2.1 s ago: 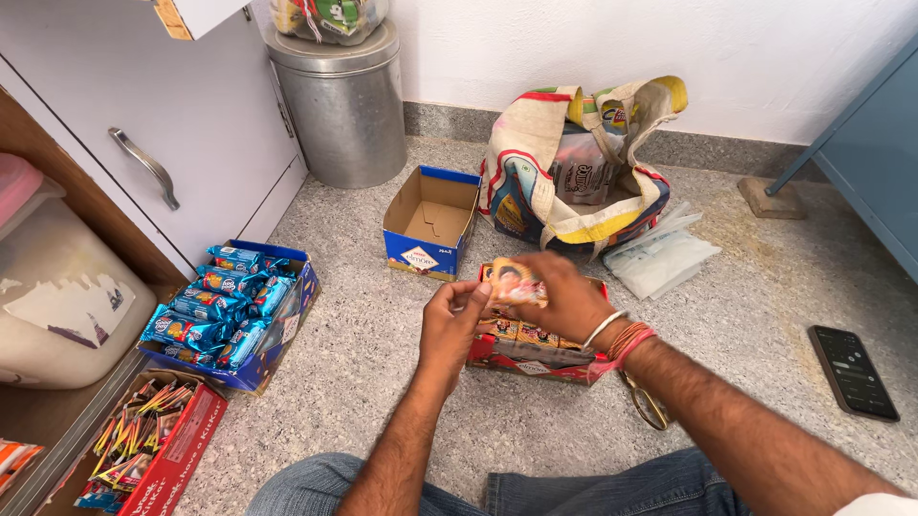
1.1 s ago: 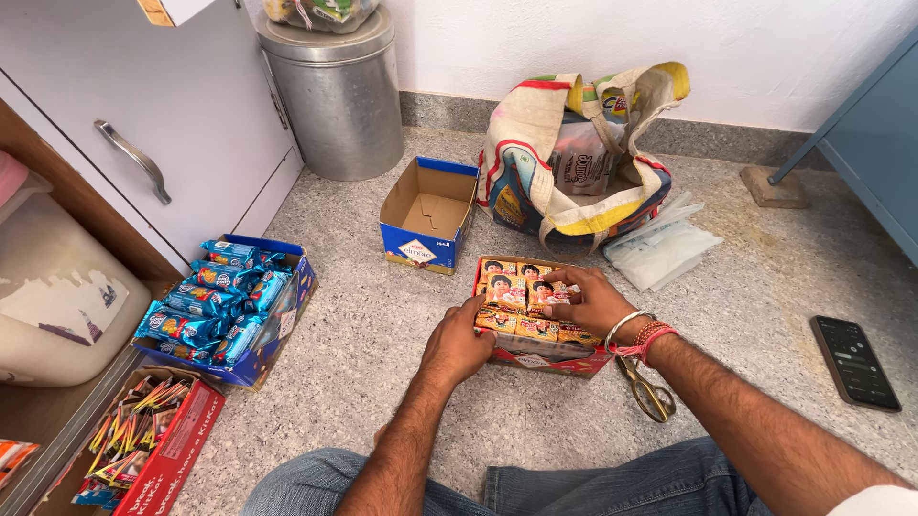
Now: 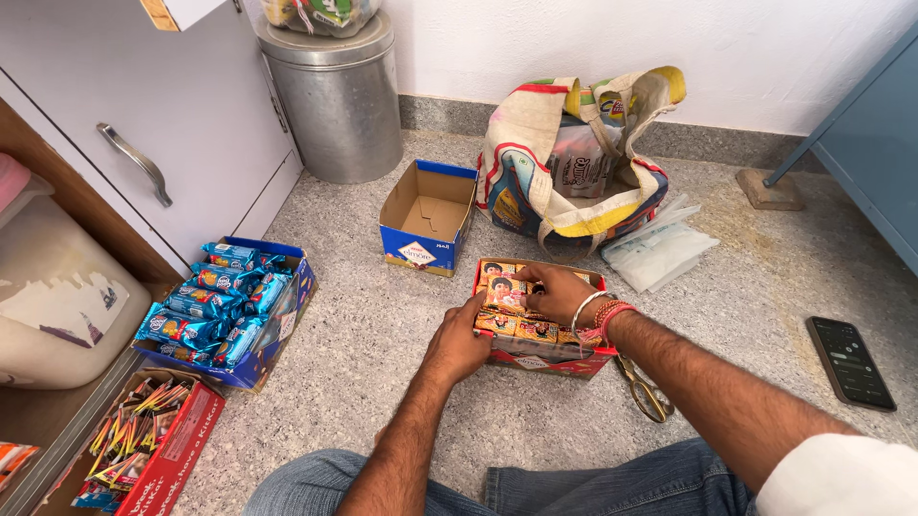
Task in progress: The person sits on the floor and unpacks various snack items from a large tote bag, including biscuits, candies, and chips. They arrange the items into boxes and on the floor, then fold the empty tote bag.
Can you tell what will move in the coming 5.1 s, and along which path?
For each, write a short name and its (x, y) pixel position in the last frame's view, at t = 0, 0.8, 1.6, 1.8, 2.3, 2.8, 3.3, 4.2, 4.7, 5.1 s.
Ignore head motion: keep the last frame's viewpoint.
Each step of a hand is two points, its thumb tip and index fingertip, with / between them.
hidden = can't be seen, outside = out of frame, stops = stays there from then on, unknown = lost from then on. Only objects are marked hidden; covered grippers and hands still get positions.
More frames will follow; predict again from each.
small yellow Parle-G biscuit packet: (536, 294) (355, 181) stops
red cardboard box of biscuits: (536, 318) (544, 317) (533, 342) (533, 343) (532, 336) (516, 336) (441, 335) (415, 325) (402, 318) (373, 287)
empty blue cardboard box: (429, 216) (429, 216) (429, 216) (429, 216) (429, 216) (429, 216) (429, 216) (420, 140) (545, 327) (514, 355)
left hand: (483, 339)/(479, 291) (484, 355)/(468, 296) (464, 346)/(462, 346) (465, 346)/(459, 340) (464, 344)/(452, 332) (447, 363)/(429, 356) (416, 392)/(437, 398) (412, 377)/(448, 385) (391, 362)/(427, 368) (352, 319)/(386, 340)
right hand: (522, 301)/(517, 278) (615, 328)/(609, 313) (600, 345)/(585, 344) (604, 344)/(588, 343) (611, 344)/(594, 334) (596, 344)/(580, 329) (509, 279)/(494, 288) (464, 198)/(480, 187) (591, 401)/(606, 388) (564, 420)/(570, 396)

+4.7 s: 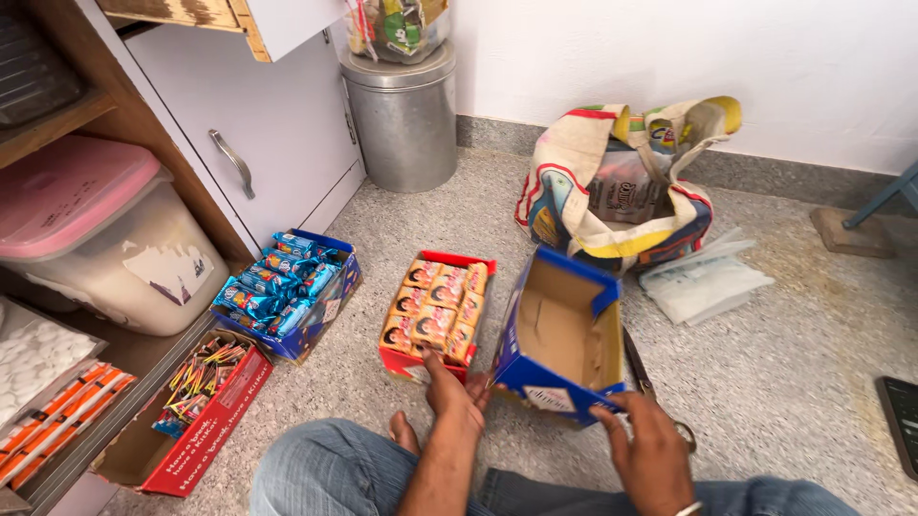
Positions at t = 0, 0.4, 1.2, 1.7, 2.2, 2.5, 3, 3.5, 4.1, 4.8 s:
red cardboard box of biscuits: (438, 315) (414, 285) (418, 236) (403, 223) (384, 222) stops
empty blue cardboard box: (562, 337) (530, 361) (541, 366) (546, 372) (536, 368) (518, 360) (498, 366) (510, 367) (517, 381) (547, 386)
left hand: (423, 353)/(456, 366) (395, 311)/(423, 335) (402, 255)/(424, 277) (382, 241)/(398, 268) (374, 247)/(398, 272) (447, 230)/(450, 241) (484, 312)/(465, 302) (488, 323)/(466, 312) (504, 302)/(482, 284) (522, 275)/(509, 264)
right hand: (598, 412)/(615, 402) (573, 429)/(583, 408) (561, 429)/(574, 397) (562, 430)/(575, 402) (562, 426)/(571, 400) (556, 427)/(559, 382) (554, 424)/(571, 366) (556, 423)/(567, 371) (598, 302)/(618, 266) (597, 174)/(597, 152)

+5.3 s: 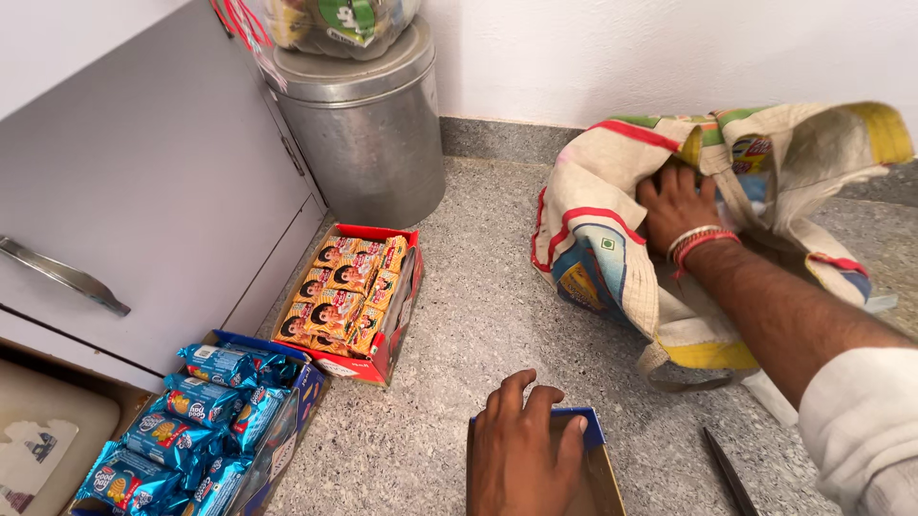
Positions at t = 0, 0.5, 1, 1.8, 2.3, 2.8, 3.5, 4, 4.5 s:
pink Bounce biscuit multipack: hidden (716, 255) (775, 192) (577, 369) (593, 318) (531, 280) (525, 348) stops
blue Good Day biscuit multipack: hidden hidden (649, 158) (495, 473) (379, 374) (320, 340) (405, 365) (467, 401) (470, 341)
left hand: (578, 427)/(552, 397) (587, 430)/(562, 399) (585, 427)/(559, 398) (446, 375)/(491, 340) (344, 349)/(349, 310) (328, 344)/(307, 326) (374, 342)/(378, 312) (390, 358)/(347, 339) (428, 382)/(393, 354)
right hand: (649, 214)/(649, 184) (686, 215)/(712, 174) (821, 139)/(849, 118) (626, 264)/(620, 271) (684, 218)/(670, 236) (574, 227)/(575, 237) (489, 334)/(480, 329) (495, 348)/(497, 324) (503, 333)/(518, 300)

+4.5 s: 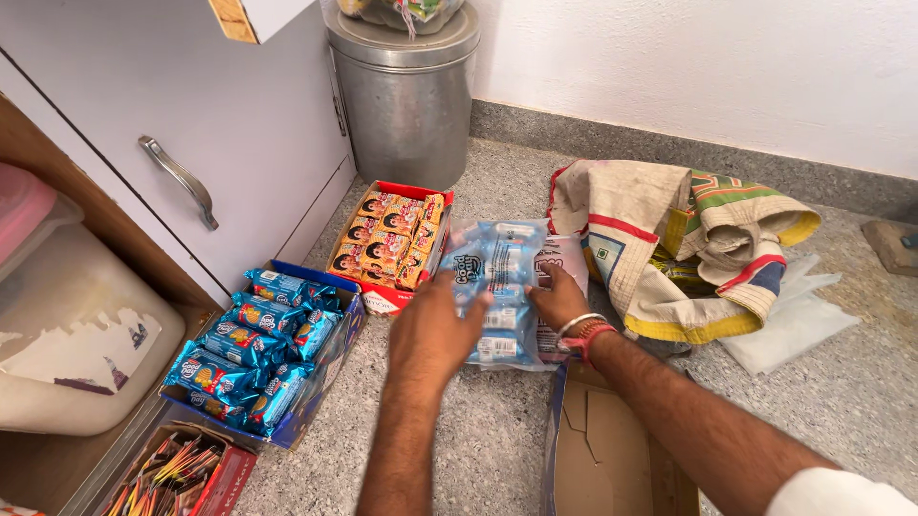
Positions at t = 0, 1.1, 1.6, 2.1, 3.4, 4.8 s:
printed canvas tote bag: (677, 248) (677, 248) (677, 248) (677, 248) (677, 248) (728, 227)
blue Good Day biscuit multipack: (496, 294) (436, 339) stops
yellow biscuit multipack: hidden hidden hidden hidden (494, 211) (536, 271)
left hand: (488, 301)/(452, 282) (604, 372)/(583, 340) (597, 373)/(578, 340) (600, 371)/(579, 340) (425, 253)/(456, 247) (541, 290)/(521, 281)
right hand: (527, 288)/(541, 262) (650, 278)/(649, 251) (604, 267)/(611, 263) (634, 258)/(627, 243) (575, 242)/(554, 224) (883, 175)/(882, 88)

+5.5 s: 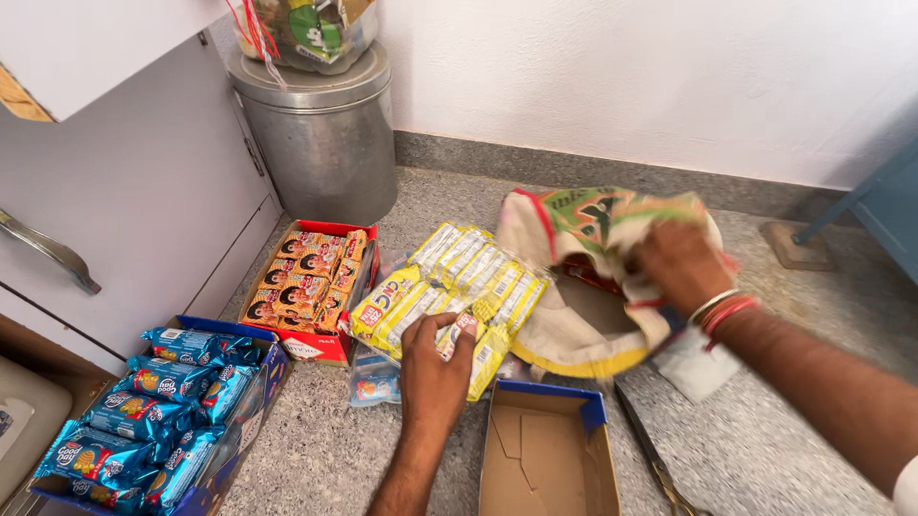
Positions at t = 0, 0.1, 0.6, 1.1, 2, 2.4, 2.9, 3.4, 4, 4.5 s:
printed canvas tote bag: (602, 280) (607, 282) (613, 277) (613, 277) (613, 277) (613, 277) (613, 277) (615, 294) (694, 143) (614, 420)
orange foil pouch: (588, 272) (588, 272) (588, 272) (564, 294) (529, 328) (360, 478) stops
red Marie supari pouch: hidden hidden hidden hidden (509, 276) (458, 368) (483, 364) (503, 341) (481, 403) hidden
left hand: (471, 329)/(451, 320) (474, 329)/(455, 319) (480, 327)/(461, 315) (482, 331)/(464, 320) (399, 300)/(395, 297) (392, 297)/(390, 296) (422, 306)/(415, 301) (504, 387)/(480, 322) (471, 403)/(437, 340) (494, 341)/(482, 312)
right hand: (654, 271)/(645, 251) (614, 302)/(608, 293) (605, 256)/(610, 241) (580, 283)/(583, 266) (561, 304)/(546, 298) (466, 417)/(451, 405) (624, 312)/(631, 297) (687, 269)/(705, 274) (911, 2)/(899, 1) outside

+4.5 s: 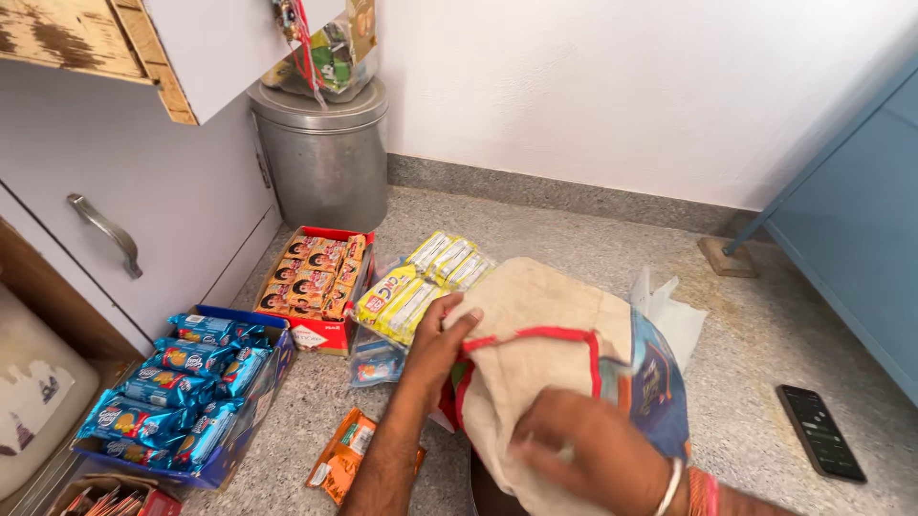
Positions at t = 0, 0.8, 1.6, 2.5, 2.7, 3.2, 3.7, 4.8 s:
printed canvas tote bag: (567, 373) (911, 301) outside outside (893, 298) (811, 257) (756, 262) (872, 209)
left hand: (474, 313)/(463, 296) (530, 259)/(537, 263) (738, 170)/(724, 190) (664, 380)/(653, 381) (643, 235)/(622, 232) (700, 24)/(700, 25) outside (835, 186)/outside
right hand: (521, 453)/(524, 436) outside outside outside outside outside outside outside

